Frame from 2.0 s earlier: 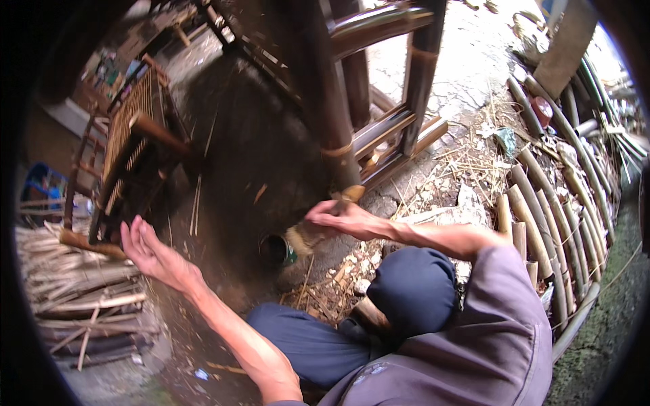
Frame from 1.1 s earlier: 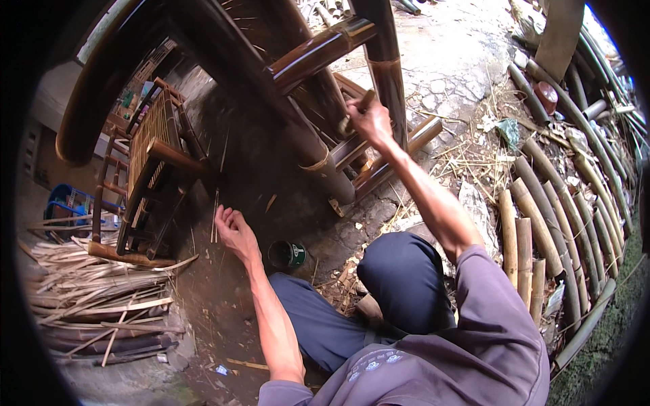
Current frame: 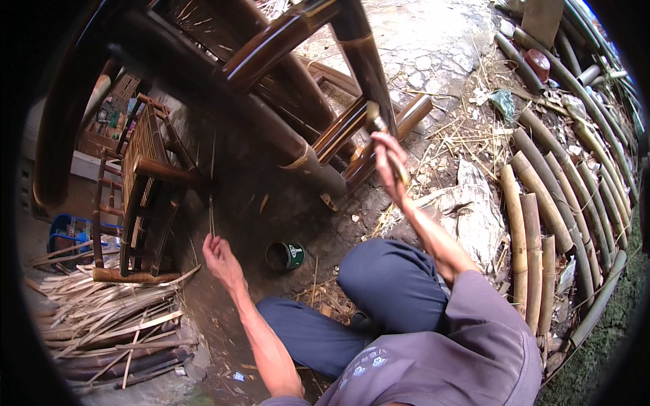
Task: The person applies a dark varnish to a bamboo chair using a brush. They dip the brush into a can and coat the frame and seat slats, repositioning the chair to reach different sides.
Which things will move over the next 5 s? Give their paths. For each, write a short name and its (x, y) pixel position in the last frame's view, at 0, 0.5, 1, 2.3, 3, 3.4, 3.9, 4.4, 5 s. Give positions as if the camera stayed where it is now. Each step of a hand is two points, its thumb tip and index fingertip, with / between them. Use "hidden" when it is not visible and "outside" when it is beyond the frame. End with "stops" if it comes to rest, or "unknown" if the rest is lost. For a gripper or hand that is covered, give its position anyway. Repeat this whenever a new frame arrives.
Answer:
wooden-handled paintbrush: (386, 142) (359, 164) (367, 185) (368, 210) (334, 192) (255, 125) (333, 107) (325, 137) (331, 128)
left hand: (222, 241)/(210, 234) (224, 307)/(212, 300) (237, 291)/(227, 284) (243, 293)/(235, 287) (259, 269)/(251, 263) (265, 261)/(257, 255) (255, 272)/(248, 267) stops
right hand: (377, 146)/(374, 137) (359, 159)/(348, 155) (360, 184)/(358, 172) (368, 221)/(357, 216) (335, 201)/(324, 198) (284, 156)/(256, 147) (327, 93)/(320, 88) (320, 143)/(311, 139) (329, 127)/(320, 126)

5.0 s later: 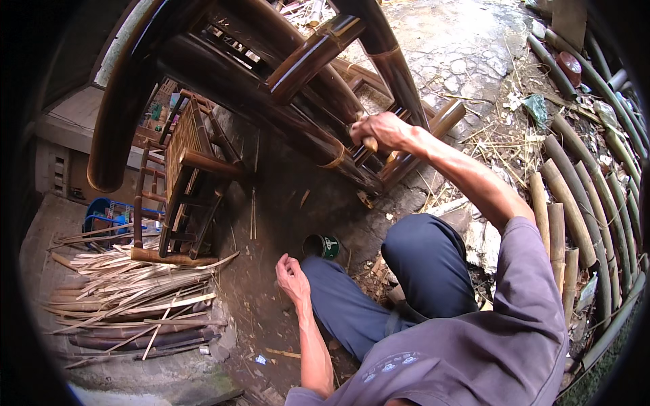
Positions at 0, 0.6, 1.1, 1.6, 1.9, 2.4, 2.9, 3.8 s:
wooden-handled paintbrush: (365, 133) (375, 148) (279, 143) (245, 85) (109, 203) outside outside (407, 111)
left hand: (290, 260)/(285, 255) (291, 263)/(287, 258) (299, 246)/(294, 241) (122, 224)/(123, 201) (97, 236)/(100, 191) (103, 217)/(99, 193) (102, 211)/(96, 199) (101, 200)/(96, 202)
right hand: (362, 132)/(354, 131) (373, 144)/(367, 138) (276, 140)/(261, 138) (240, 100)/(220, 107) (120, 201)/(103, 199) outside outside (404, 113)/(400, 104)

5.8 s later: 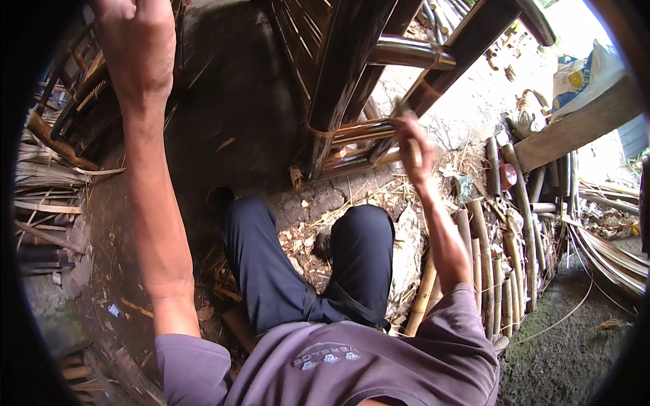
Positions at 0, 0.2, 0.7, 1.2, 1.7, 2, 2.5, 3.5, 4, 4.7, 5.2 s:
wooden-handled paintbrush: (409, 135) (424, 101) (470, 29) (530, 13) (554, 2) (547, 17) (428, 115) (409, 147) (346, 177) (341, 172) (310, 200)
right hand: (401, 130)/(396, 122) (419, 95)/(414, 88) (463, 21)/(458, 17) outside outside (547, 11)/(548, 3) (427, 102)/(420, 101) (408, 145)/(407, 142) (340, 180)/(340, 172) (340, 172)/(339, 163) (310, 201)/(310, 194)

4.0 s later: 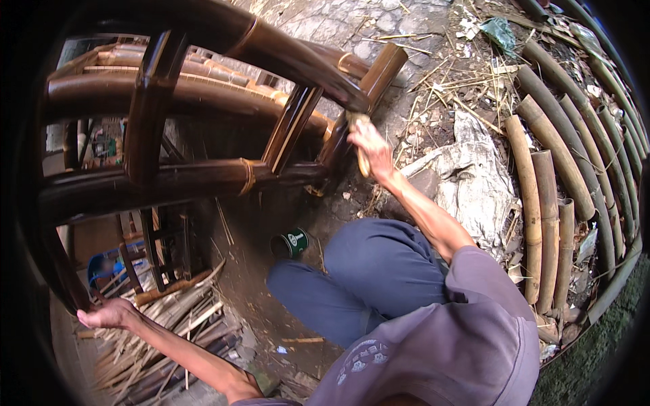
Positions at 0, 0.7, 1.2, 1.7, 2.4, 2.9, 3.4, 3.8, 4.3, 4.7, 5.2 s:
wooden-handled paintbrush: (360, 142) (351, 141) (345, 192) (342, 195) (380, 121) (389, 74) (381, 73) (363, 73) hidden (36, 271) hidden
left hand: (77, 310)/(74, 301) (80, 301)/(80, 311) (85, 305)/(83, 312) (84, 302)/(79, 309) (85, 298)/(82, 307) (86, 300)/(82, 310) (91, 309)/(86, 313) (91, 309)/(88, 309) (99, 315)/(91, 307) (102, 327)/(103, 304) (88, 304)/(108, 294)
right hand: (356, 150)/(348, 144) (351, 142)/(342, 134) (346, 192)/(340, 187) (346, 210)/(339, 201) (378, 116)/(376, 112) (384, 73)/(379, 70) (377, 74)/(374, 75) (354, 69)/(349, 67) unknown

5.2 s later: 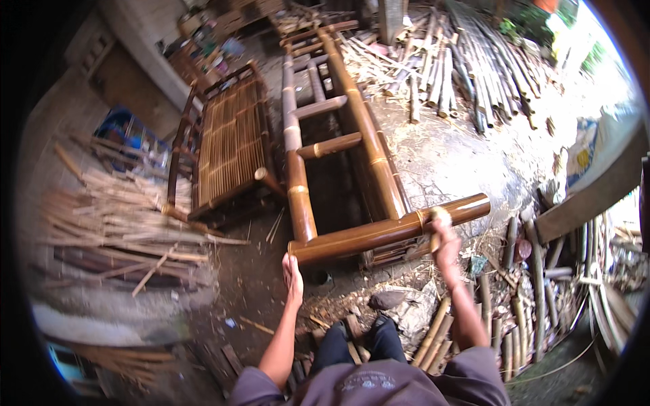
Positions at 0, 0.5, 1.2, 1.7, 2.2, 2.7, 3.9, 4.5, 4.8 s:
wooden-handled paintbrush: (438, 228) (382, 268) (415, 306) (377, 304) (378, 303) (348, 319) (222, 162) (231, 144) (232, 141)
green varnish can: (321, 277) (321, 277) (321, 277) (321, 277) (326, 273) (302, 304) (220, 193) (221, 152) (222, 145)
left hand: (292, 257)/(287, 253) (296, 290)/(290, 289) (335, 332)/(317, 328) (336, 289)/(313, 281) (338, 277)/(314, 272) (315, 309)/(289, 305) (233, 208)/(216, 190) (233, 171)/(220, 144) (231, 164)/(224, 137)
right hand: (434, 230)/(431, 224) (377, 269)/(373, 264) (410, 303)/(410, 299) (375, 302)/(379, 300) (375, 300)/(381, 299) (344, 320)/(349, 314) (215, 161)/(221, 158) (226, 145)/(230, 141) (227, 143)/(232, 138)

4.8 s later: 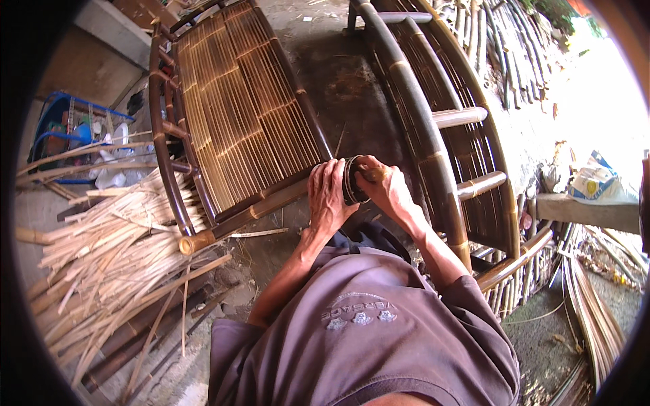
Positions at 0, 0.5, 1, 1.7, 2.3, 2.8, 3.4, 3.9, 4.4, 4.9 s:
wooden-handled paintbrush: (368, 174) (384, 155) (439, 130) (486, 139) (425, 160) (437, 177) (455, 299) (472, 281) (458, 215) (495, 174)
green varnish can: (349, 182) (355, 151) (399, 114) (423, 36) (442, 40) (454, 57) (463, 69) (460, 68) (459, 62) (449, 54)
left hand: (353, 203)/(342, 160) (362, 176)/(338, 136) (405, 142)/(383, 99) (417, 47)/(420, 19) (431, 44)/(450, 31) (442, 60)/(464, 47) (452, 74)/(473, 60) (450, 74)/(470, 57) (449, 69)/(465, 50) (437, 62)/(454, 43)
right hand: (359, 176)/(360, 162) (377, 155)/(376, 141) (450, 126)/(440, 119) (491, 140)/(493, 145) (427, 156)/(432, 159) (440, 172)/(441, 173) (457, 292)/(462, 295) (468, 280)/(473, 281) (461, 207)/(454, 214) (497, 172)/(495, 171)

